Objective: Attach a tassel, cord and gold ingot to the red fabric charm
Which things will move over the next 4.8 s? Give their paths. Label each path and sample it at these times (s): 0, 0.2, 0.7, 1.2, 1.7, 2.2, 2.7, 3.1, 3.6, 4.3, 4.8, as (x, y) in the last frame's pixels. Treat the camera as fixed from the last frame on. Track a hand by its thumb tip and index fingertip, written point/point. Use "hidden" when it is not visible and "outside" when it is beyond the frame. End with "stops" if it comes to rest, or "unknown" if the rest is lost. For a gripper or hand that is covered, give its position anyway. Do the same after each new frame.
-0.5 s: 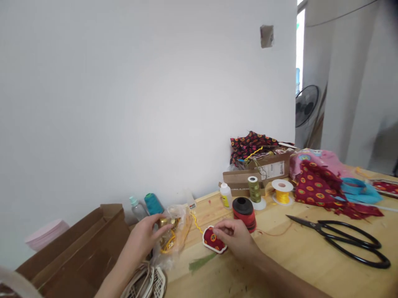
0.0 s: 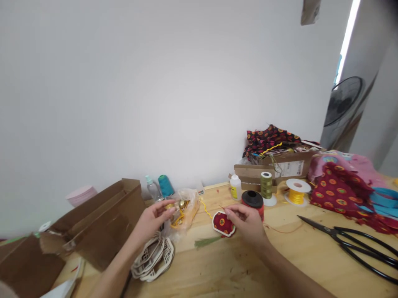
small gold ingot: (170, 206) (199, 225) (203, 232) (204, 228) (206, 225) (203, 221) (205, 221) (207, 222) (207, 222) hidden hidden
left hand: (176, 210)/(176, 203) (207, 230)/(201, 220) (202, 230)/(205, 225) outside/(207, 293) (211, 233)/(208, 220) (202, 225)/(202, 218) (205, 224)/(206, 218) (206, 224)/(208, 217) (205, 224)/(208, 217) (211, 227)/(216, 225) (211, 230)/(208, 239)
right hand: (225, 210)/(222, 211) (223, 212)/(221, 214) (221, 217)/(218, 220) (221, 218)/(218, 221) (221, 216)/(218, 219) (218, 228)/(216, 234) (220, 229)/(219, 234) (220, 230)/(218, 235) (219, 231)/(217, 235) (217, 227)/(212, 232) (212, 234)/(215, 246)

